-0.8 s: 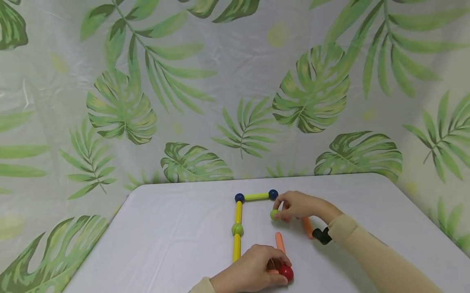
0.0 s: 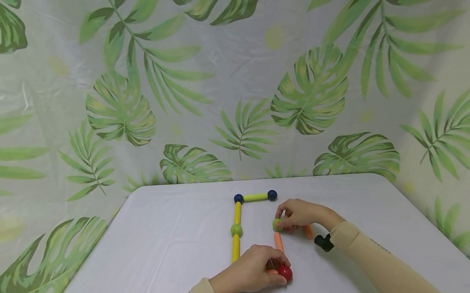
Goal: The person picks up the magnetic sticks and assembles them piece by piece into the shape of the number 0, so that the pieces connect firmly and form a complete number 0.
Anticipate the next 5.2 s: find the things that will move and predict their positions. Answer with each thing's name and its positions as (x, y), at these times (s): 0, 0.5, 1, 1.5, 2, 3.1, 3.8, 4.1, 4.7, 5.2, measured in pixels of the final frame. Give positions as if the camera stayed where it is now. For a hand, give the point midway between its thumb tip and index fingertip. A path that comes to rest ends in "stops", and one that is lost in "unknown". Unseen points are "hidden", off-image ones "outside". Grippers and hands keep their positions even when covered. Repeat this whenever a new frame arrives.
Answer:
salmon-orange magnetic stick: (308, 230) (308, 230) (308, 230) (308, 230) (308, 230) (306, 225) (302, 222) (293, 212) (280, 205) (275, 207)
left hand: (290, 273) (291, 274) (291, 274) (284, 256) (262, 210) (252, 199) (248, 197) stops
right hand: (279, 224) (278, 225) (278, 225) (289, 219) (303, 212) (308, 222) (303, 219) (296, 209) (283, 203) (278, 204)

